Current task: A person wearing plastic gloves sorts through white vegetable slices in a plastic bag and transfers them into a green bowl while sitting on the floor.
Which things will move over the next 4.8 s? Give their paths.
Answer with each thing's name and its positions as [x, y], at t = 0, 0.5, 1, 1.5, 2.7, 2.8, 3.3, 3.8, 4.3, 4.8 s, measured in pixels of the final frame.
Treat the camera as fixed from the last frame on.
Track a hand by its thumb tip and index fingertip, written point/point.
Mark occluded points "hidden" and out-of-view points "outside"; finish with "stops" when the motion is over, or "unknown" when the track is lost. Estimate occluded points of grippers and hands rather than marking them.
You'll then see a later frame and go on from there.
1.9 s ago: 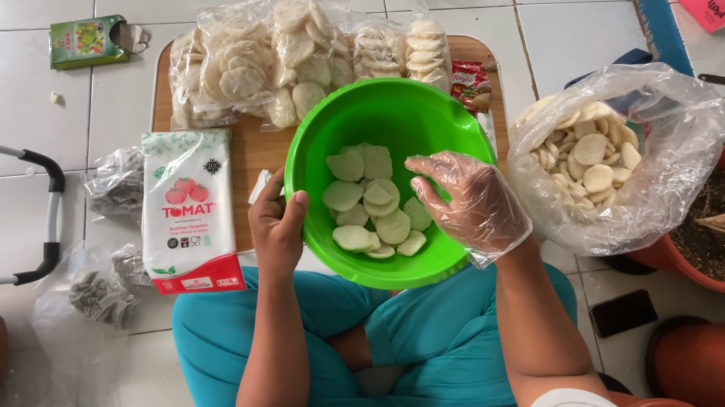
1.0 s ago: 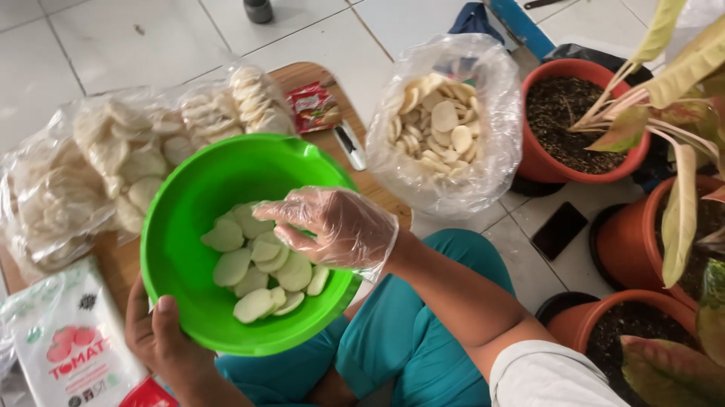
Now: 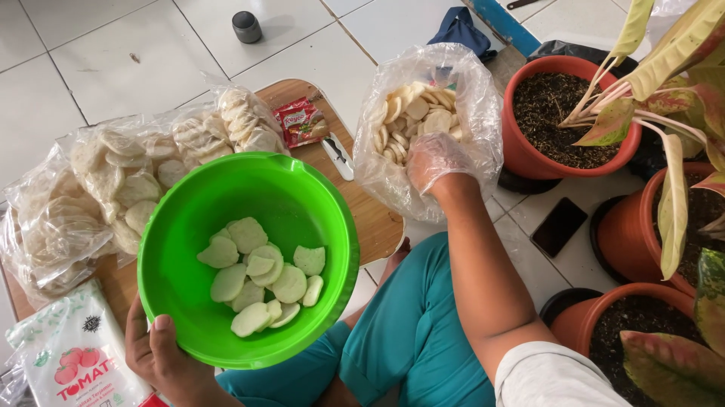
round white slice: hidden hidden [322, 169] [208, 283] [213, 281] [215, 281] [220, 279] [220, 278] [219, 279] [215, 282]
right hand: [421, 162]/[426, 173] [414, 148]/[407, 156] [329, 151]/[329, 146] [234, 266]/[212, 265] [267, 229]/[252, 213] [308, 157]/[301, 148] [385, 157]/[393, 134] [407, 151]/[394, 139] [406, 153]/[397, 152] [409, 109]/[393, 104]

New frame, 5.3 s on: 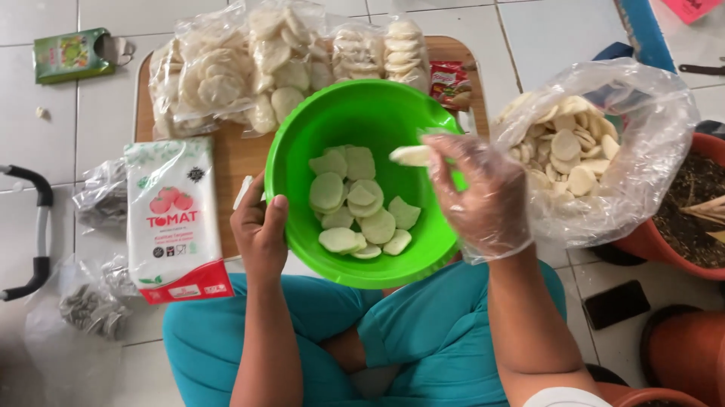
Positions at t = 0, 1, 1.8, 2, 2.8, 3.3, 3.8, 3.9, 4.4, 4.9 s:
green plastic bowl: [368, 183] [374, 181] [375, 181] [375, 181] [358, 188] [359, 188] [359, 188] [362, 187] [367, 182] [338, 182]
round white slice: [326, 190] [317, 188] [317, 187] [318, 187] [330, 189] [331, 189] [326, 190] [325, 188] [316, 188] [280, 213]
half-round white slice: [412, 156] [342, 187] [342, 187] [342, 186] [352, 188] [353, 187] [348, 188] [348, 188] [340, 185] [307, 205]
round white slice: hidden hidden hidden hidden hidden hidden [574, 106] [583, 95] [404, 165] [334, 179]
left hand: [277, 197]/[272, 169] [279, 195]/[275, 166] [280, 193]/[273, 163] [282, 193]/[275, 163] [286, 198]/[284, 170] [286, 197]/[286, 171] [283, 198]/[281, 173] [283, 197]/[281, 173] [282, 197]/[274, 169] [242, 235]/[221, 192]
right hand: [437, 155]/[426, 146] [387, 180]/[380, 165] [387, 183]/[381, 167] [389, 183]/[384, 166] [551, 131]/[548, 129] [527, 140]/[555, 103] [560, 114]/[567, 119] [588, 107]/[582, 106] [420, 163]/[410, 153] [411, 193]/[417, 160]

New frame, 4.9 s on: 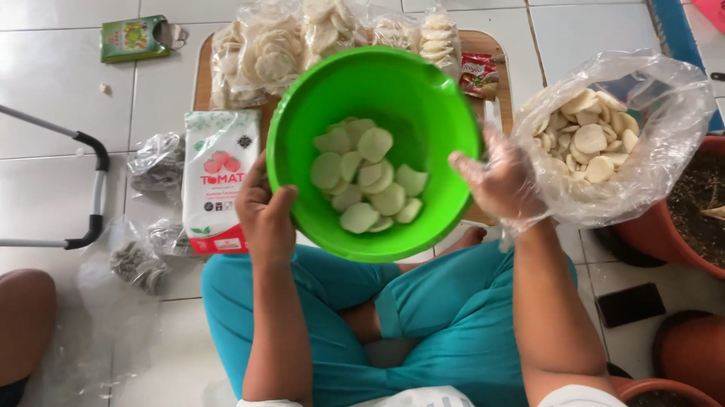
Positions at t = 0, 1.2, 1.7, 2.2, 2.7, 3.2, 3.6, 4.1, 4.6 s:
green plastic bowl: [374, 154] [379, 189] [380, 190] [386, 197] [383, 182] stops
red seasoning sachet: [478, 76] [478, 76] [478, 76] [478, 76] [478, 76] [478, 76] [473, 77] [484, 69] [483, 52]
left hand: [293, 188]/[277, 150] [268, 241]/[245, 205] [261, 243]/[239, 206] [287, 219]/[277, 186] [302, 280]/[286, 252] [381, 286]/[380, 273] [376, 279]/[375, 271] [377, 275]/[365, 292] [377, 281]/[379, 271]
right hand: [443, 160]/[450, 132] [497, 206]/[487, 189] [512, 211]/[507, 178] [466, 195]/[463, 174] [480, 187]/[501, 164] [479, 67]/[495, 70] [452, 99]/[496, 85] [489, 76]/[497, 74] [494, 56]/[504, 51]

